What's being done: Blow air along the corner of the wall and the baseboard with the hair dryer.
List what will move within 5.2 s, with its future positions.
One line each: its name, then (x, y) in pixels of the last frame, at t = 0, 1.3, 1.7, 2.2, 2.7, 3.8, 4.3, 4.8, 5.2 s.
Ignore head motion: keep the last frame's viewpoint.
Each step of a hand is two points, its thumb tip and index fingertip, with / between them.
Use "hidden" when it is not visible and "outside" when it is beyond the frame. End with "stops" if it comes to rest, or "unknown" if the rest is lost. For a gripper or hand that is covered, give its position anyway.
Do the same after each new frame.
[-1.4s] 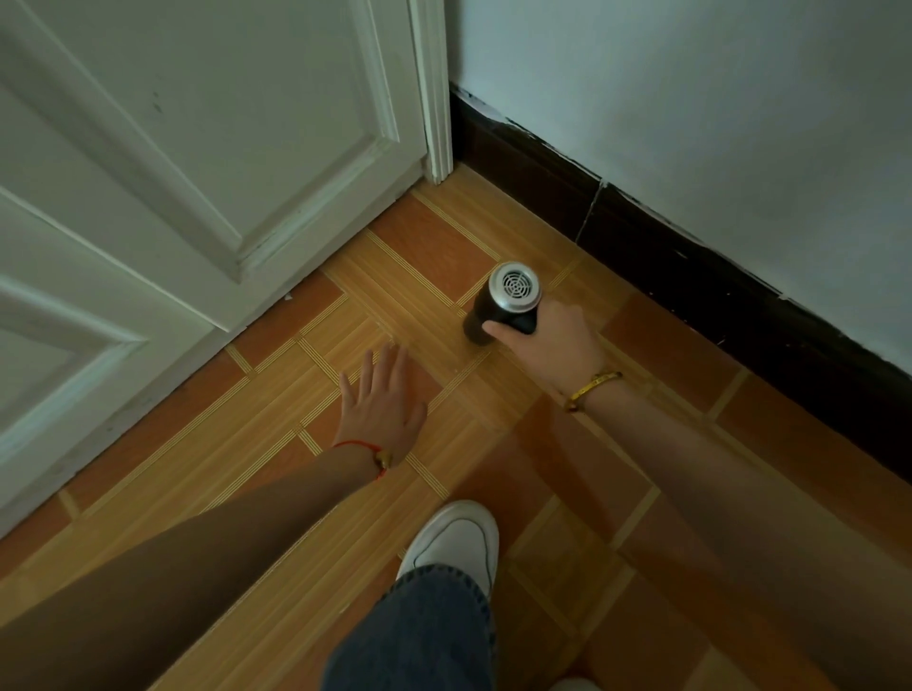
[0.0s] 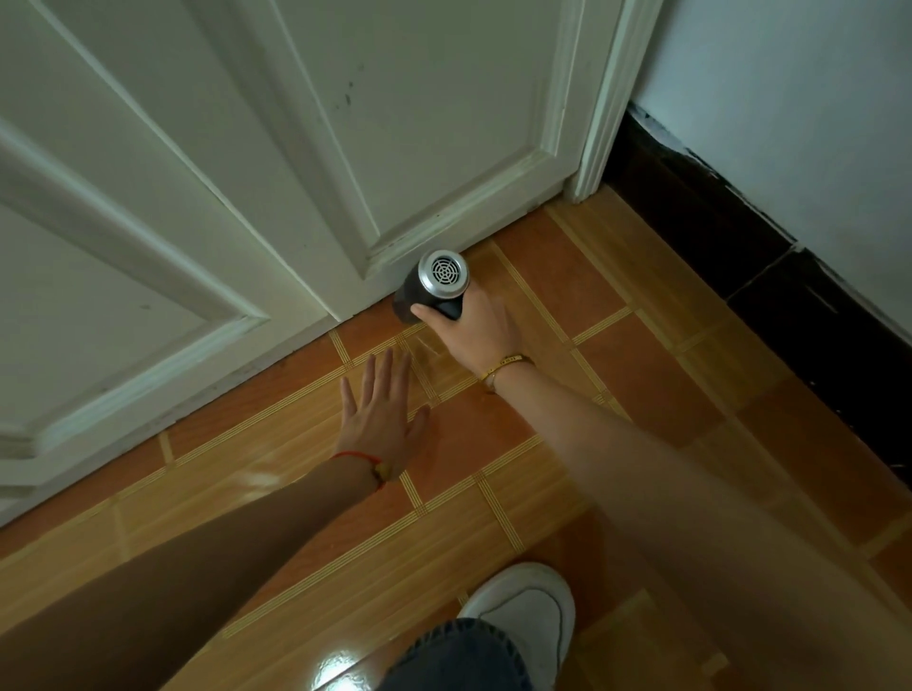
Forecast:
black handheld hair dryer: (435, 286) (569, 248) (634, 236) (688, 259) (691, 307) (852, 429) (893, 497) outside outside
left hand: (426, 402)/(402, 347) (520, 369)/(506, 313) (544, 364)/(536, 310) (583, 371)/(576, 315) (609, 386)/(602, 325) (672, 442)/(675, 372) (717, 472)/(725, 403) (755, 515)/(770, 444) (831, 585)/(863, 512)
right hand: (411, 306)/(443, 287) (547, 264)/(576, 251) (605, 251)/(646, 234) (656, 272)/(700, 258) (663, 323)/(704, 303) (813, 425)/(868, 421) (858, 493)/(911, 489) outside outside

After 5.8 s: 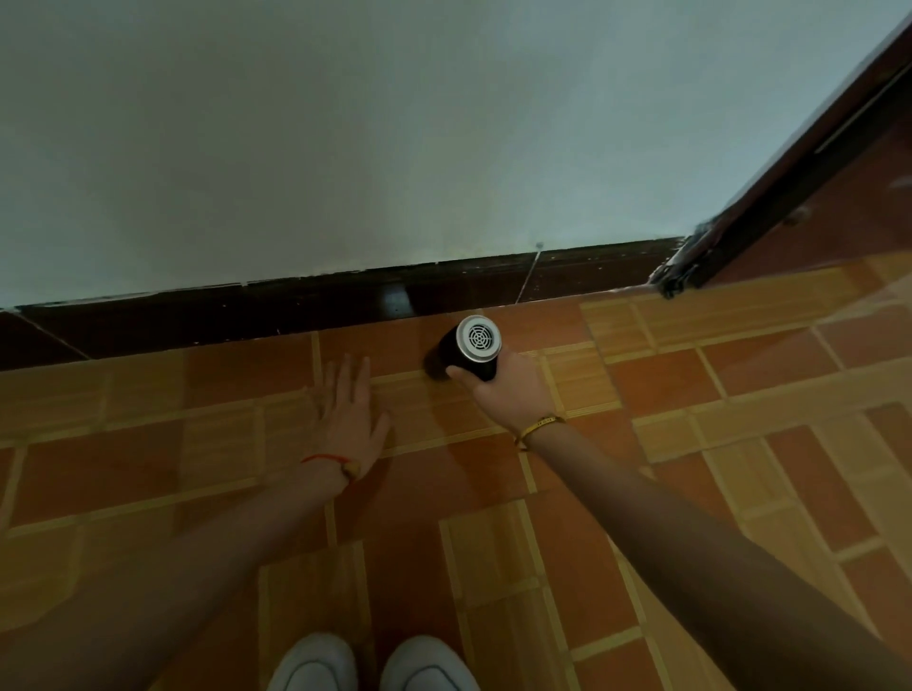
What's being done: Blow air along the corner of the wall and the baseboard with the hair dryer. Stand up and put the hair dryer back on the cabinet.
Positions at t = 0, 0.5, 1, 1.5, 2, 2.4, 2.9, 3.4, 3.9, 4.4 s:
black handheld hair dryer: (470, 349) (552, 341) (605, 339) (628, 320) (535, 341) (445, 331) outside hidden hidden hidden
left hand: (384, 404)/(361, 354) (453, 382)/(438, 336) (499, 375)/(491, 333) (504, 374)/(498, 331) (478, 337)/(467, 350) (393, 321)/(392, 324) outside unknown
right hand: (449, 367)/(476, 345) (529, 352)/(556, 347) (581, 344)/(615, 344) (599, 316)/(609, 344) (528, 336)/(521, 370) (437, 331)/(431, 369) outside unknown

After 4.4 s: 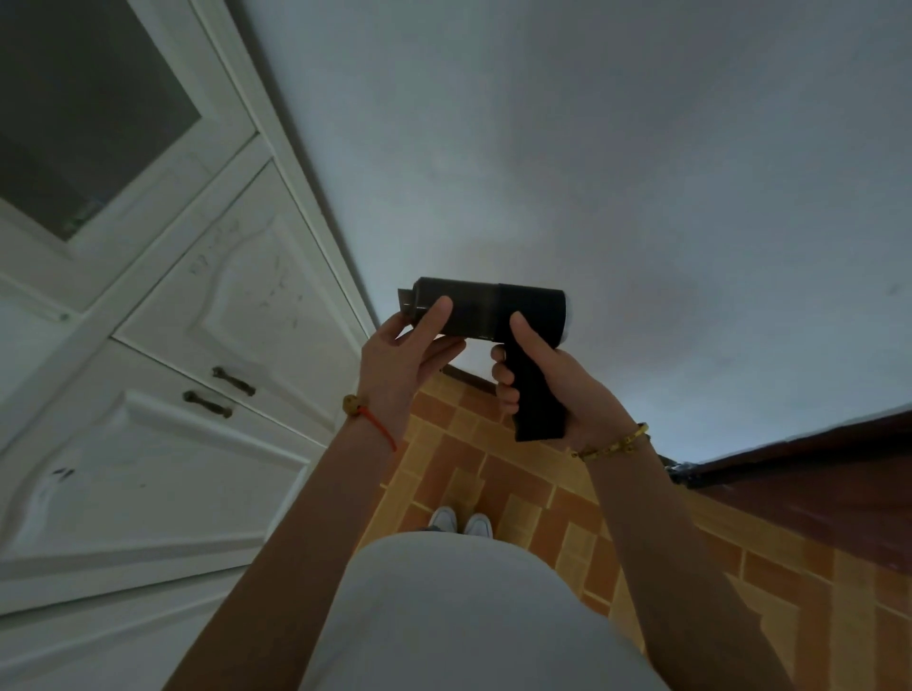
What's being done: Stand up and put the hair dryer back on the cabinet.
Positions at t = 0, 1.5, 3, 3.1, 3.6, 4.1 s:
black handheld hair dryer: (509, 322) (205, 405) outside outside outside outside
left hand: (452, 309)/(442, 305) (112, 441)/(157, 431) outside outside outside outside
right hand: (507, 320)/(499, 359) (198, 398)/(214, 443) outside outside outside outside

